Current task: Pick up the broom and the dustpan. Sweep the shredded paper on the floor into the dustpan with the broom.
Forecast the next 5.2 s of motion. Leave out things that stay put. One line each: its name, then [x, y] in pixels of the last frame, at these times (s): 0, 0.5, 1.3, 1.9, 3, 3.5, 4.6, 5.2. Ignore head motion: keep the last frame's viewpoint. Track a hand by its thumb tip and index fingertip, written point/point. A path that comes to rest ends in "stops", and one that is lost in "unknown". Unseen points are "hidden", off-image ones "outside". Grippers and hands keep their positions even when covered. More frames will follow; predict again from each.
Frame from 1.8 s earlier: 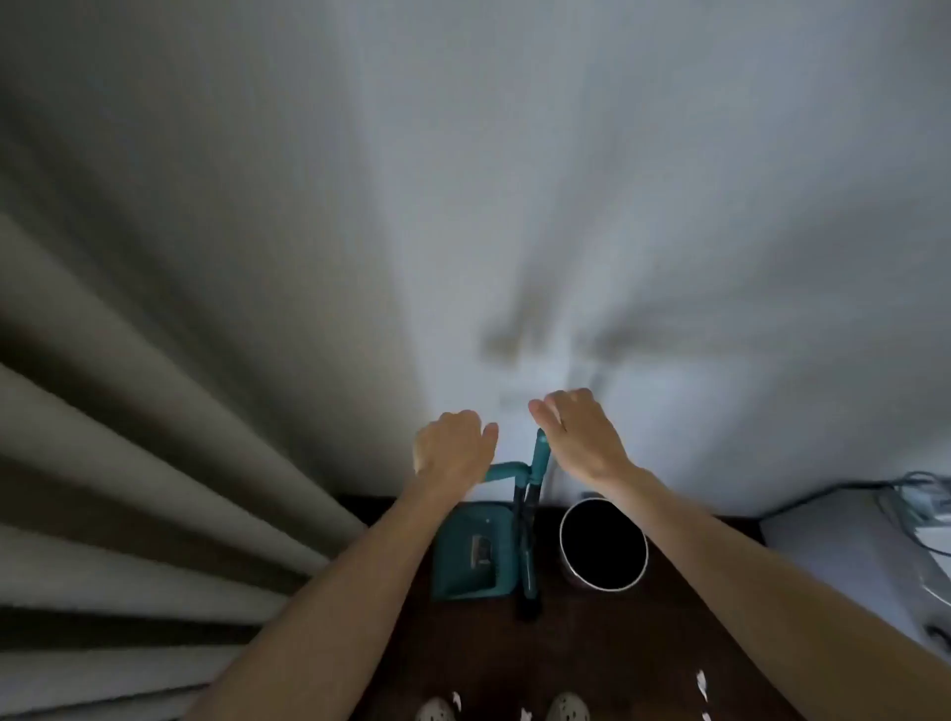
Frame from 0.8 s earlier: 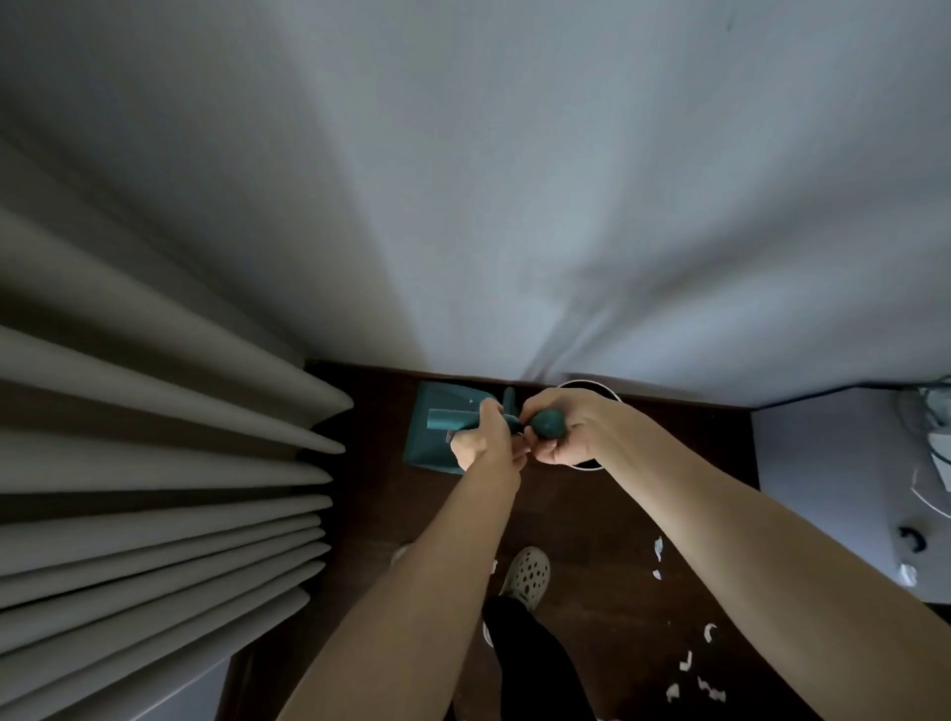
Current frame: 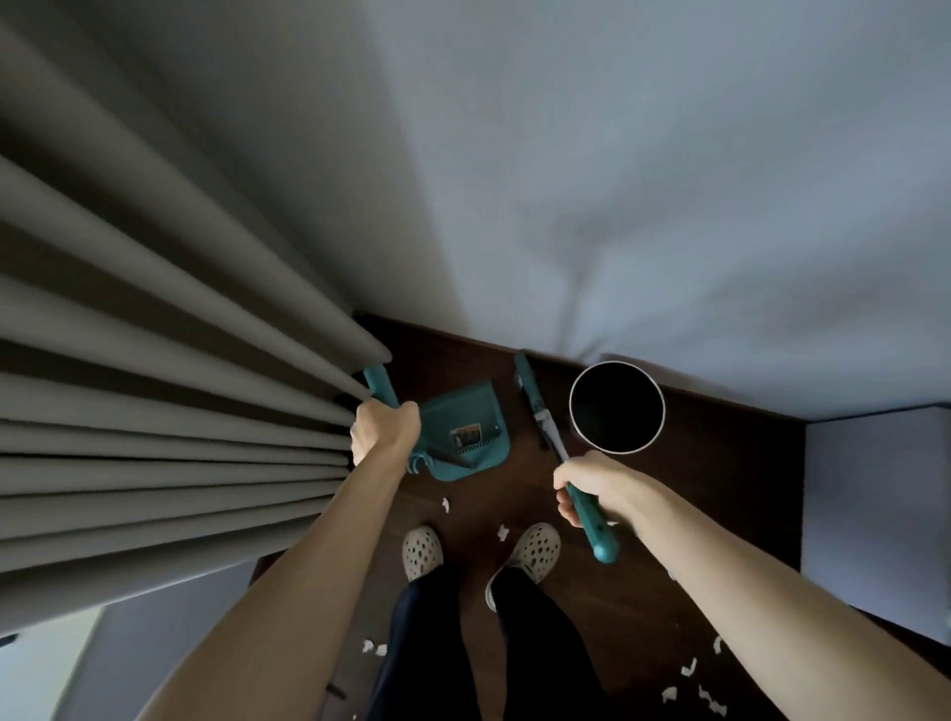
teal broom with metal shaft: [559, 446] [528, 501] [448, 615] [431, 665] outside outside outside outside
teal long-handled dustpan: [455, 434] [371, 490] outside outside outside outside outside outside
shredded white paper scraps: [374, 648] [374, 648] [374, 648] [374, 648] [374, 648] [374, 648] outside outside
left hand: [410, 410]/[397, 413] [268, 517]/[266, 538] outside outside outside outside outside outside
right hand: [562, 495]/[561, 493] [545, 546]/[542, 552] [470, 650]/[472, 679] [457, 717]/outside outside outside outside outside

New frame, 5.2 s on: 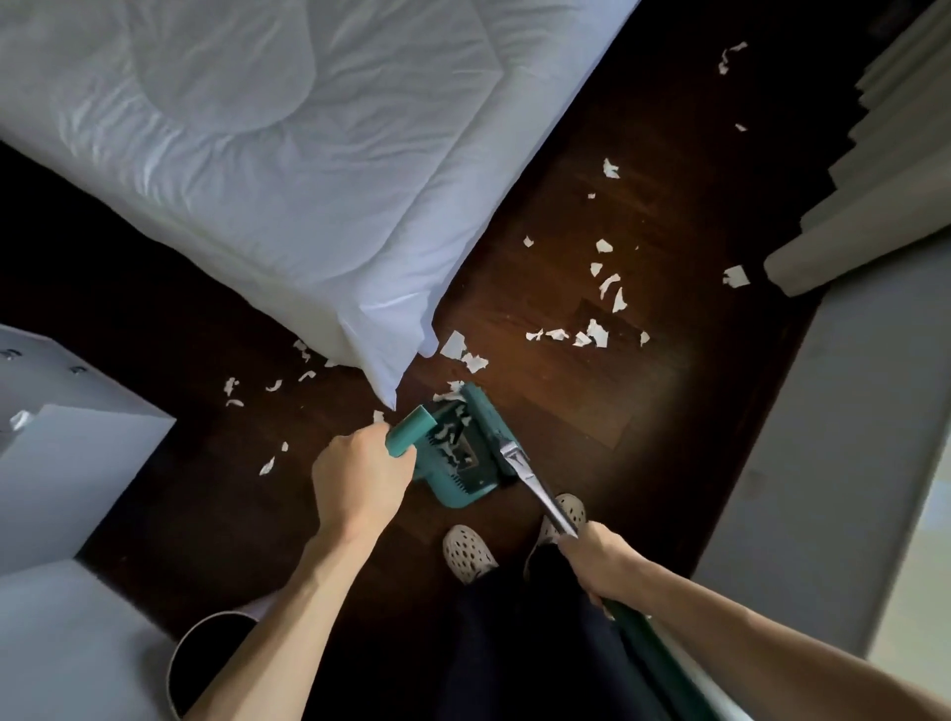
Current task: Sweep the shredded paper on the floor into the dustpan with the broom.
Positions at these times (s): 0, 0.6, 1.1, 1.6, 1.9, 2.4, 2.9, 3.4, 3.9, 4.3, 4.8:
teal broom with metal shaft: [538, 491] [535, 427] [492, 471] [475, 480] [434, 452] [408, 460] [437, 516] [485, 525] [428, 631] [475, 572] [447, 610]
teal long-handled dustpan: [455, 453] [373, 497] [357, 483] [333, 506] [289, 546] [273, 559] [290, 580] [291, 673] [272, 696] [298, 650] [298, 667]
shredded white paper scraps: [455, 431] [360, 488] [340, 480] [318, 504] [274, 547] [260, 559] [280, 586] [277, 680] [267, 703] [285, 660] [284, 677]
left hand: [406, 449]/[394, 464] [285, 548]/[269, 574] [275, 516]/[261, 543] [229, 571]/[216, 603] [185, 605]/[175, 637] [194, 585]/[180, 637] [198, 634]/[193, 669] outside outside [208, 683]/[189, 714] outside
right hand: [574, 548]/[572, 571] [560, 465]/[570, 492] [530, 494]/[534, 505] [520, 506]/[541, 522] [481, 480]/[481, 492] [458, 483]/[447, 465] [492, 527]/[497, 528] [527, 556]/[532, 556] [456, 661]/[461, 658] [516, 615]/[514, 620] [478, 638]/[481, 638]

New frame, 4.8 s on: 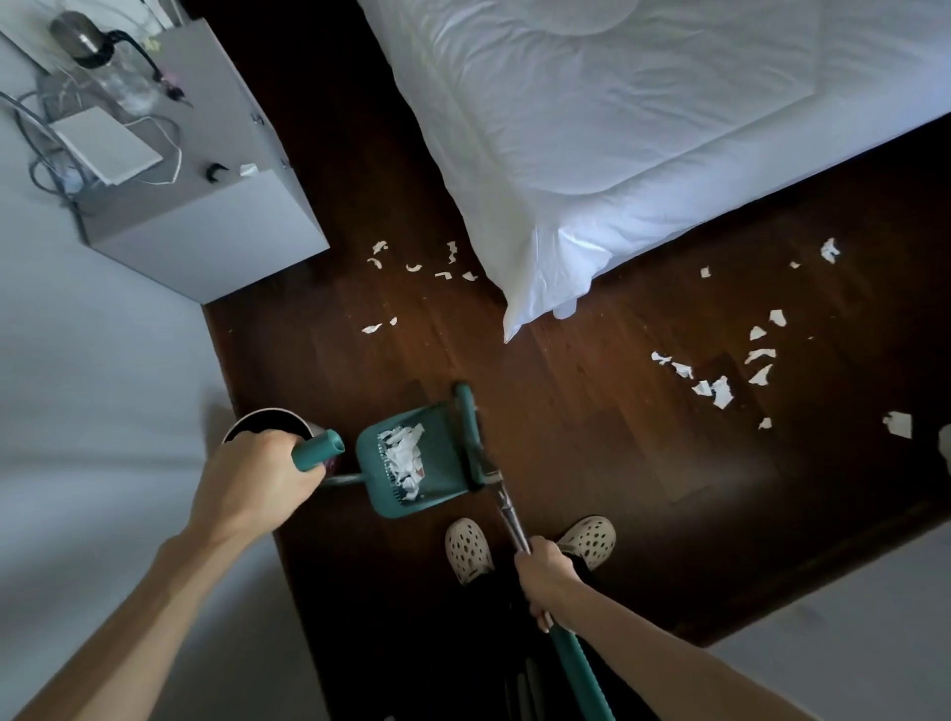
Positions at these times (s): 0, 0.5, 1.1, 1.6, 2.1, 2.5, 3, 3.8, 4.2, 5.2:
teal broom with metal shaft: [508, 514] [627, 466] [876, 399] [820, 410] [904, 426] [940, 453] [855, 435] [795, 423] [855, 377] [920, 327]
teal long-handled dustpan: [410, 461] [543, 406] [809, 335] [852, 319] [847, 301] [845, 303] [870, 324] [834, 301] [828, 272] [913, 236]
shredded white paper scraps: [403, 458] [542, 404] [802, 330] [853, 316] [845, 296] [842, 300] [871, 320] [830, 296] [826, 270] [914, 235]
left hand: [317, 462]/[299, 479] [471, 401]/[456, 418] [767, 297]/[755, 305] [804, 272]/[812, 278] [805, 248]/[795, 256] [803, 263]/[802, 262] [854, 282]/[840, 278] [790, 260]/[797, 254] [768, 223]/[766, 227] [846, 188]/[868, 183]
right hand: [528, 553]/[524, 556] [654, 513]/[647, 522] [900, 444]/[888, 451] [848, 452]/[835, 462] [946, 480]/[927, 479] outside/[936, 496] [885, 492]/[861, 488] [818, 477]/[794, 474] [880, 436]/[867, 445] outside/[936, 374]

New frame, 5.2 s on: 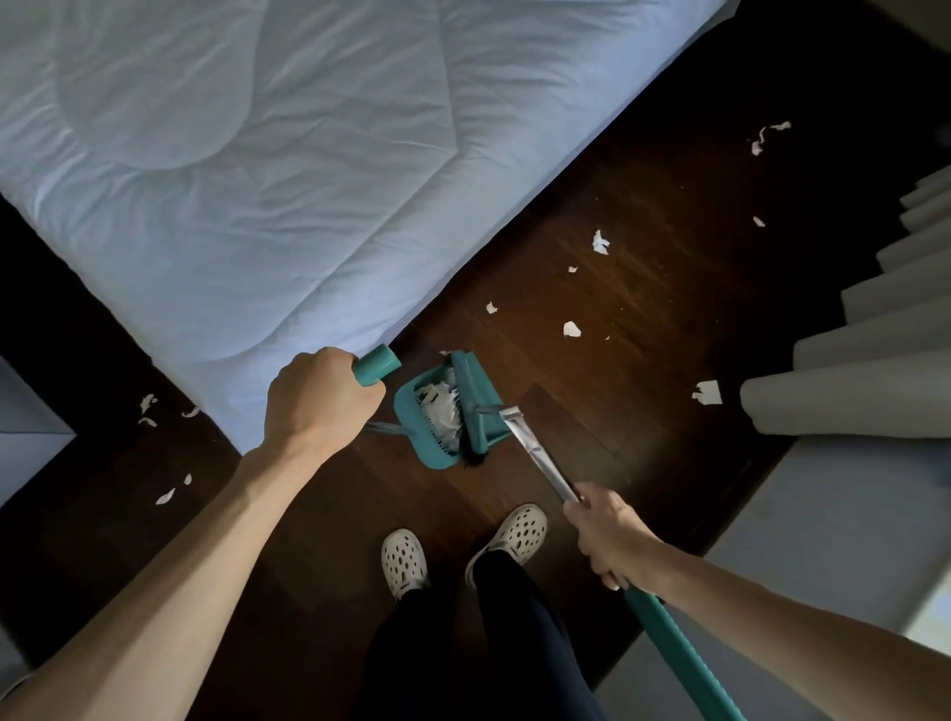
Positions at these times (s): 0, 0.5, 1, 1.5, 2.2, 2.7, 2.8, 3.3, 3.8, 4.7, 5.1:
teal broom with metal shaft: [538, 452] [564, 363] [503, 408] [546, 412] [617, 410] [642, 414] [666, 404] [818, 408] [795, 439] [837, 347] [747, 335]
teal long-handled dustpan: [440, 415] [428, 398] [399, 418] [418, 413] [533, 355] [565, 327] [587, 320] [725, 326] [809, 332] [774, 255] [761, 222]
shredded white paper scraps: [441, 413] [423, 399] [392, 419] [413, 412] [527, 354] [561, 331] [577, 325] [715, 331] [801, 333] [769, 254] [757, 222]
left hand: [359, 381]/[345, 398] [337, 368]/[326, 387] [302, 388]/[288, 407] [335, 382]/[318, 398] [504, 295]/[496, 298] [554, 278]/[537, 275] [580, 272]/[560, 269] [735, 280]/[708, 271] [815, 282]/[785, 266] [734, 204]/[724, 205] [754, 181]/[733, 179]
right hand: [573, 503]/[561, 503] [584, 394]/[586, 400] [534, 440]/[538, 436] [583, 457]/[582, 471] [643, 450]/[639, 455] [675, 469]/[662, 470] [696, 462]/[688, 459] [831, 448]/[818, 456] [817, 484]/[794, 486] [848, 386]/[834, 392] [776, 373]/[763, 382]

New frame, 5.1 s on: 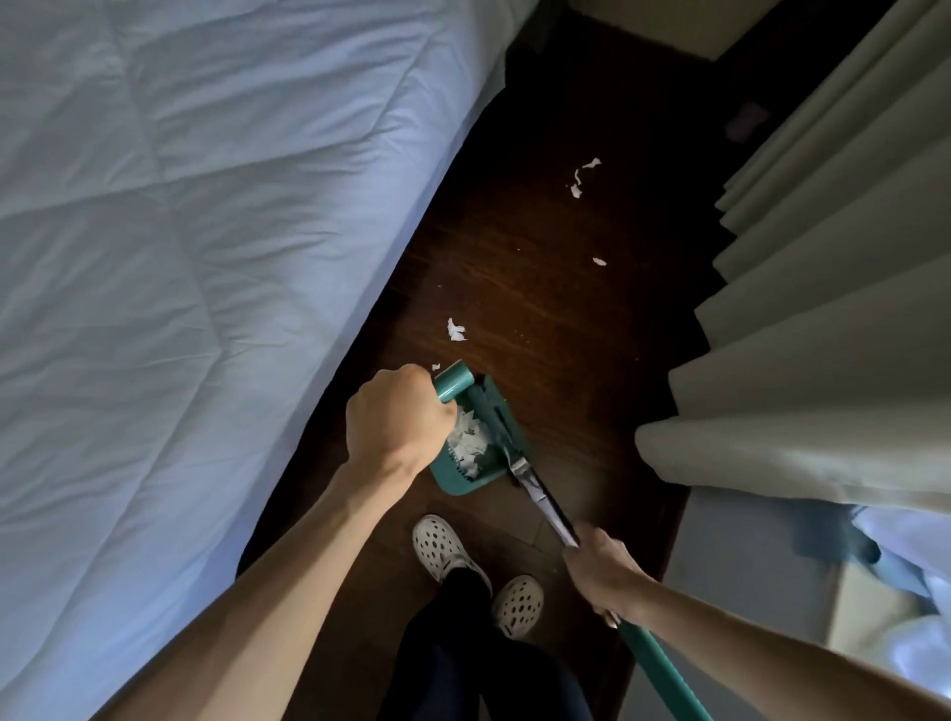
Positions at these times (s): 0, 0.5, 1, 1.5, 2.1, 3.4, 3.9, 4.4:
teal broom with metal shaft: [542, 498] [564, 419] [511, 438] [505, 402] [465, 367] [700, 309] [697, 332] [701, 266]
teal long-handled dustpan: [471, 440] [404, 413] [403, 390] [381, 399] [309, 395] [568, 242] [657, 212] [641, 179]
shredded white paper scraps: [467, 442] [399, 414] [404, 391] [380, 401] [305, 397] [563, 242] [654, 215] [640, 177]
left hand: [452, 395]/[428, 402] [342, 400]/[321, 416] [366, 366]/[347, 372] [301, 406]/[277, 430] [232, 411]/[207, 432] [532, 211]/[514, 211] [646, 179]/[638, 171] [627, 128]/[610, 125]
right hand: [575, 544]/[569, 551] [592, 462]/[589, 473] [539, 475]/[535, 484] [545, 439]/[542, 451] [492, 391]/[498, 393] [718, 344]/[715, 353] [707, 356]/[702, 364] [719, 297]/[709, 309]

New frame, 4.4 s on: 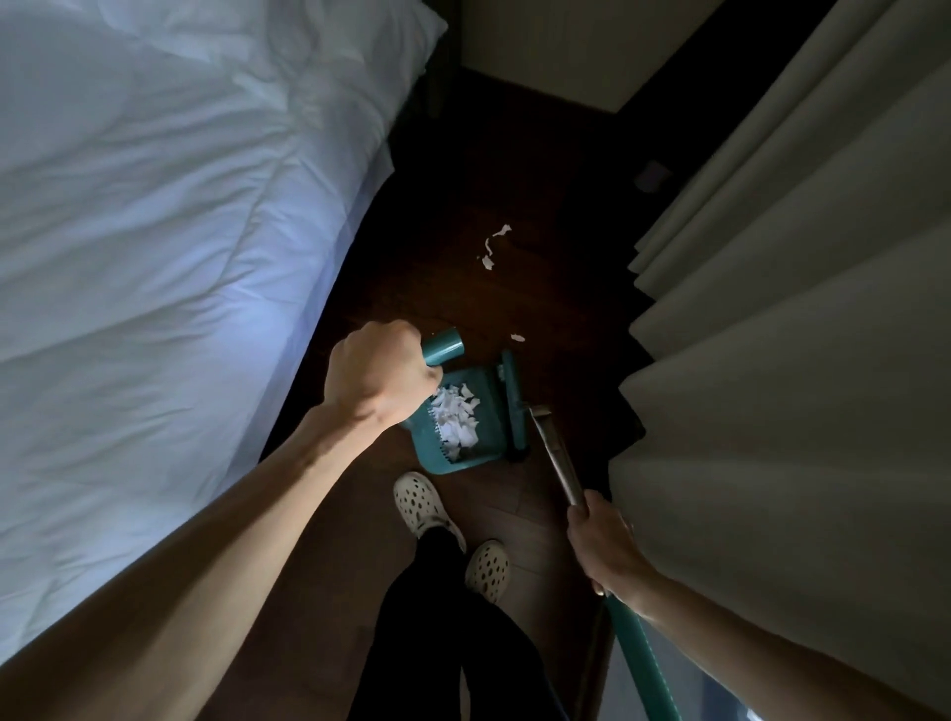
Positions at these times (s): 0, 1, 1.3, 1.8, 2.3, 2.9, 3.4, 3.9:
teal broom with metal shaft: [559, 458] [488, 350] [492, 287] [453, 298] [549, 177] [552, 228] [542, 202] [506, 254]
teal long-handled dustpan: [456, 421] [361, 297] [332, 287] [364, 231] [455, 152] [470, 150] [440, 174] [404, 200]
shredded white paper scraps: [455, 418] [363, 296] [332, 286] [367, 226] [454, 154] [470, 148] [440, 172] [404, 197]
left hand: [435, 362]/[415, 362] [299, 265]/[282, 273] [271, 267]/[253, 281] [321, 216]/[313, 232] [437, 111]/[418, 128] [461, 88]/[439, 100] [387, 129]/[364, 155] [375, 156]/[352, 179]
right hand: [576, 502]/[569, 511] [510, 383]/[512, 388] [510, 306]/[517, 314] [485, 318]/[482, 319] [570, 193]/[571, 203] [576, 236]/[577, 240] [574, 215]/[573, 229] [536, 255]/[538, 267]

